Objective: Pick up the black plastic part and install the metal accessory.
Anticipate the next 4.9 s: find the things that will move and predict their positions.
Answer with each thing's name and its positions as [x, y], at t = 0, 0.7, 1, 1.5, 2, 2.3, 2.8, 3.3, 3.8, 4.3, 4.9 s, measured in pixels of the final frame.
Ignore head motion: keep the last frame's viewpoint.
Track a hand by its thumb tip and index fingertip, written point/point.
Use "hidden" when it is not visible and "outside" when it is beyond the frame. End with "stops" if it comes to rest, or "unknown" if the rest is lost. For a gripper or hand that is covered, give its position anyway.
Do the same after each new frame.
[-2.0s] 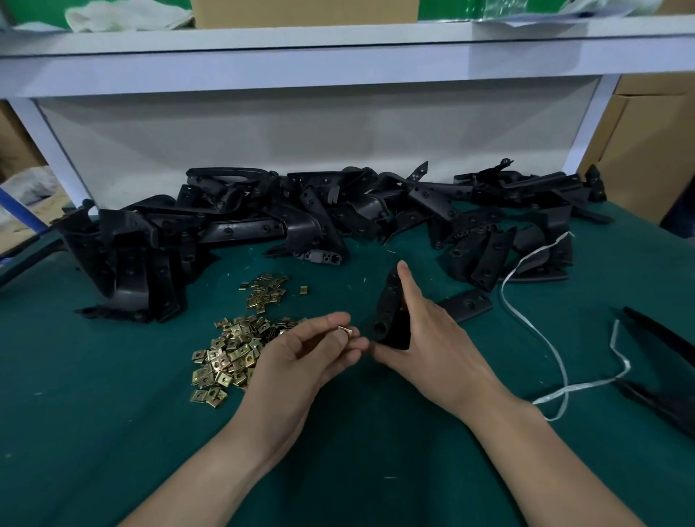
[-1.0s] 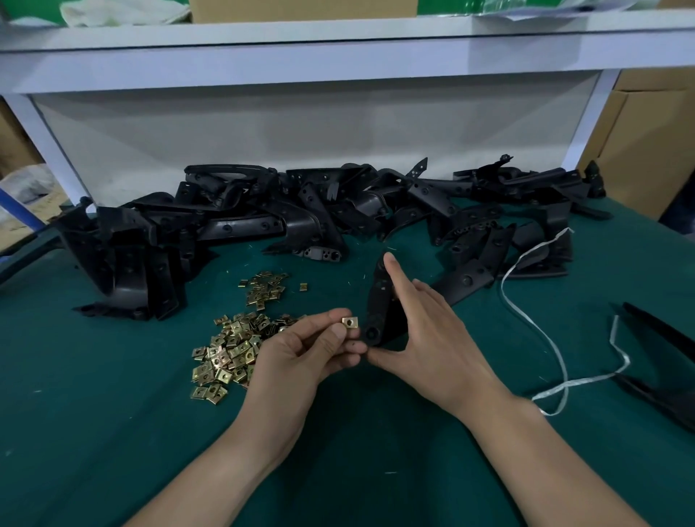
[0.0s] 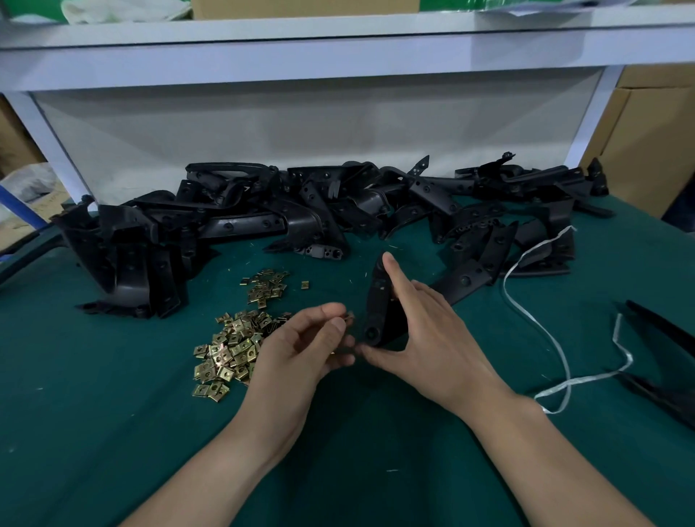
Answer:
black plastic bracket: [387, 311] [382, 316] [381, 318] [380, 323] [378, 328] [378, 321] [374, 324] [375, 322] [375, 327] [374, 327] [361, 314]
brass clip nut: [347, 318] [356, 322] [356, 324] [357, 331] [356, 335] [351, 325] [349, 329] [351, 327] [353, 333] [355, 334] [338, 328]
left hand: [337, 323]/[345, 313] [345, 327]/[354, 310] [347, 328]/[355, 312] [350, 335]/[357, 319] [349, 338]/[357, 321] [341, 331]/[351, 314] [346, 333]/[342, 299] [343, 329]/[357, 320] [347, 333]/[357, 325] [350, 332]/[358, 319] [374, 336]/[366, 341]
right hand: [354, 345]/[388, 249] [350, 353]/[380, 256] [351, 353]/[383, 255] [349, 368]/[373, 262] [348, 371]/[369, 265] [343, 364]/[372, 258] [343, 368]/[371, 260] [341, 368]/[371, 257] [343, 376]/[366, 264] [342, 377]/[362, 266] [367, 353]/[380, 256]

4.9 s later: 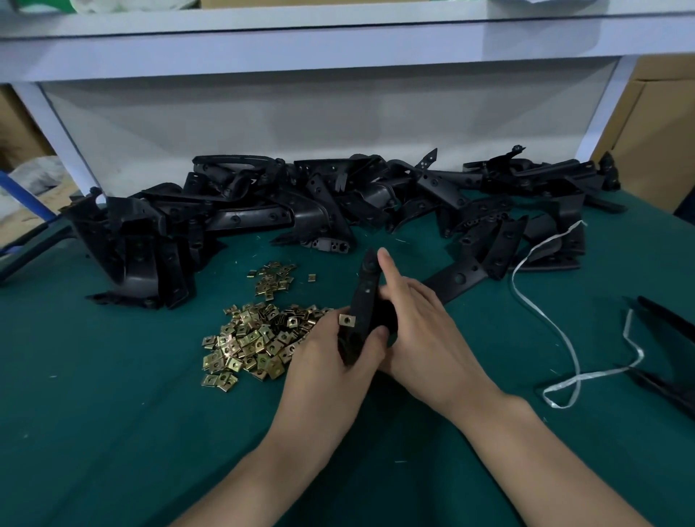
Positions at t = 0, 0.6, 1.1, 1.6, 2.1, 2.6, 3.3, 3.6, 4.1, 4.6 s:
black plastic bracket: [369, 306] [362, 308] [361, 309] [362, 309] [368, 313] [384, 293] [381, 294] stops
brass clip nut: [346, 321] [342, 325] [349, 329] [351, 328] [354, 327] [371, 301] [368, 305] stops
left hand: [382, 328]/[374, 333] [373, 328]/[359, 351] [371, 330]/[361, 355] [379, 332]/[362, 336] [381, 353]/[407, 318] [333, 332]/[313, 318] [309, 285]/[317, 290] [319, 299]/[341, 297] [319, 298]/[338, 291] [332, 306]/[339, 286]
right hand: [374, 346]/[388, 249] [364, 347]/[371, 254] [365, 346]/[368, 255] [366, 346]/[370, 256] [356, 335]/[369, 250] [346, 334]/[405, 236] [344, 338]/[396, 239] [345, 335]/[396, 238] [344, 338]/[394, 239] [342, 341]/[391, 240]

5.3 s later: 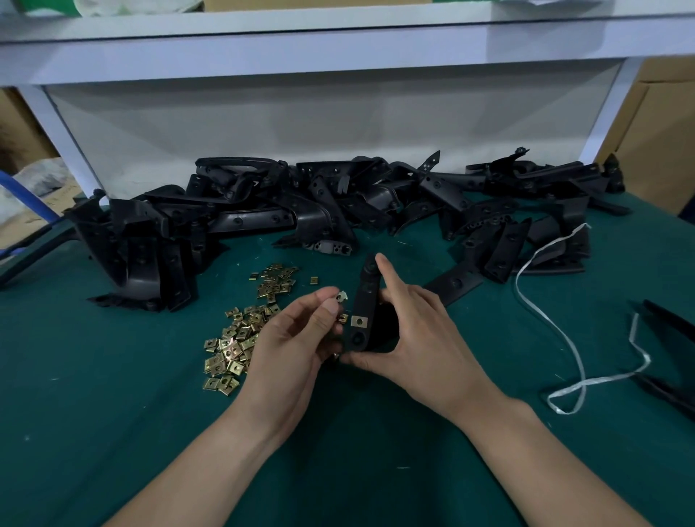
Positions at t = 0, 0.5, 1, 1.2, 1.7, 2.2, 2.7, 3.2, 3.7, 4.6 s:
black plastic bracket: [371, 310] [363, 318] [359, 321] [359, 324] [357, 327] [344, 325] [344, 327] [344, 327] [351, 332] [353, 328]
brass clip nut: [359, 322] [351, 332] [349, 336] [347, 341] [347, 343] [339, 347] [337, 350] [337, 350] [339, 351] [341, 345]
brass clip nut: [341, 297] [340, 297] [342, 298] [339, 303] [343, 305] [333, 309] [338, 311] stops
left hand: [333, 306]/[343, 291] [333, 305]/[344, 291] [331, 302]/[343, 289] [330, 304]/[343, 292] [332, 306]/[343, 296] [365, 316]/[360, 321] [360, 318]/[352, 339] [361, 319]/[354, 335] [331, 300]/[350, 316] [322, 295]/[350, 305]
right hand: [340, 355]/[385, 247] [332, 374]/[363, 257] [330, 380]/[355, 263] [329, 383]/[352, 265] [328, 390]/[351, 267] [337, 376]/[344, 273] [336, 375]/[341, 276] [338, 374]/[343, 275] [322, 389]/[339, 273] [325, 384]/[345, 267]

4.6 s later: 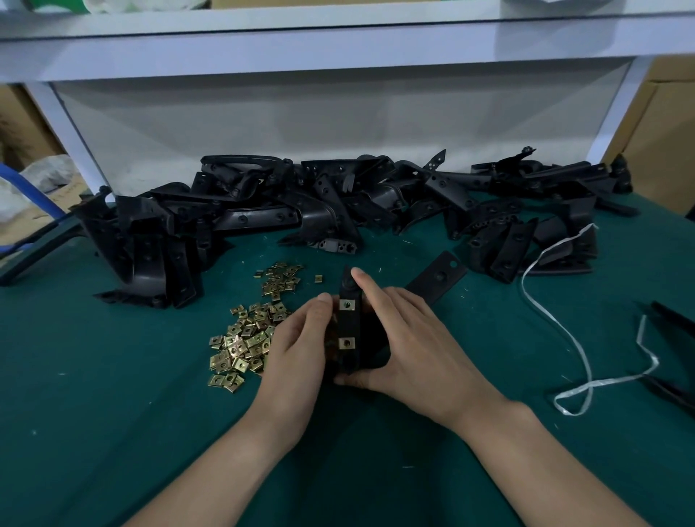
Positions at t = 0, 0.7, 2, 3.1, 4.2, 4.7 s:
black plastic bracket: [358, 326] [365, 313] [370, 304] [375, 304] [384, 296] [431, 260]
brass clip nut: [346, 343] [356, 332] hidden hidden [368, 311] [380, 301]
brass clip nut: [346, 305] [357, 294] [364, 286] [370, 285] [379, 274] [416, 221]
left hand: [328, 293]/[355, 303] [341, 300]/[365, 296] [362, 312]/[365, 334] [369, 318]/[374, 329] [385, 330]/[389, 335] [334, 302]/[352, 275]
right hand: [330, 382]/[351, 265] [336, 368]/[364, 255] [343, 355]/[377, 248] [351, 350]/[381, 249] [370, 331]/[392, 241] [461, 223]/[422, 210]

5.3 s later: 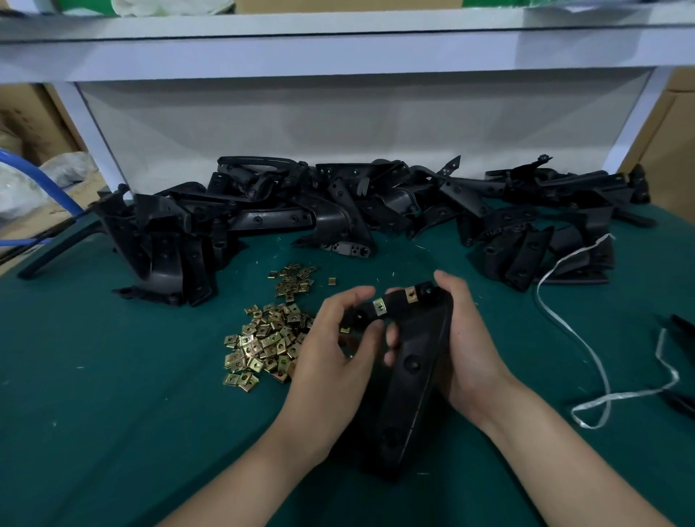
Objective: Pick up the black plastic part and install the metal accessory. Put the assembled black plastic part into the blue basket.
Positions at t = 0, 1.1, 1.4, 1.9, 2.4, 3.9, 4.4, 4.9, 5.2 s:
black plastic bracket: [418, 342] [424, 305] [423, 239] [385, 292] [385, 294] hidden hidden hidden hidden
brass clip nut: [412, 294] [430, 260] [452, 220] [412, 309] [411, 311] hidden hidden hidden hidden
brass clip nut: [380, 308] [392, 267] [411, 199] [374, 312] [374, 314] hidden hidden hidden hidden
left hand: [379, 321]/[377, 291] [351, 297]/[357, 274] [343, 301]/[332, 258] [382, 321]/[377, 297] [377, 327]/[378, 297] unknown
right hand: [435, 265]/[381, 302] [446, 247]/[399, 260] [445, 241]/[429, 211] [394, 325]/[386, 287] [407, 324]/[387, 294] unknown

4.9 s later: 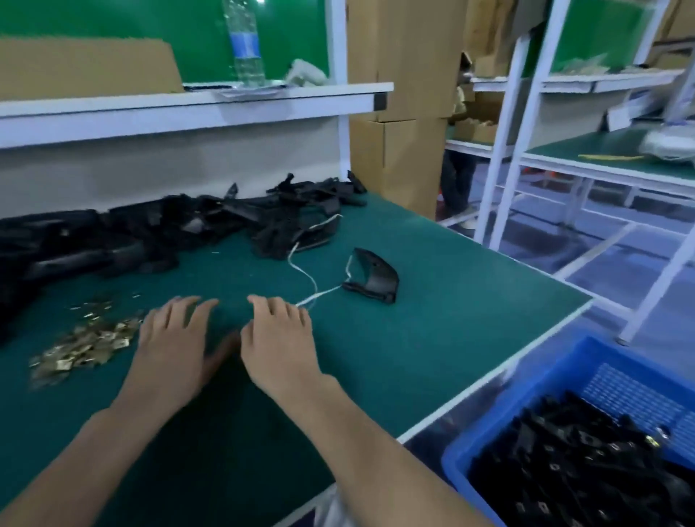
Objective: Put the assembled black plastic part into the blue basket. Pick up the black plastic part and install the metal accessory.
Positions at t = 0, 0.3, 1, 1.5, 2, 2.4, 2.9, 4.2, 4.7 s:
black plastic bracket: outside outside outside outside outside outside [154, 326] [174, 302] [180, 301]
left hand: [237, 334]/[206, 307] [129, 353]/[67, 329] outside outside outside outside [127, 269]/[153, 283] [131, 321]/[116, 324] [104, 300]/[106, 310]
right hand: [248, 324]/[253, 294] [154, 337]/[170, 303] [70, 312]/[80, 296] [61, 324]/[72, 326] [67, 321]/[75, 324] [92, 279]/[89, 259] [180, 295]/[190, 308] [190, 281]/[204, 301] [191, 280]/[209, 298]

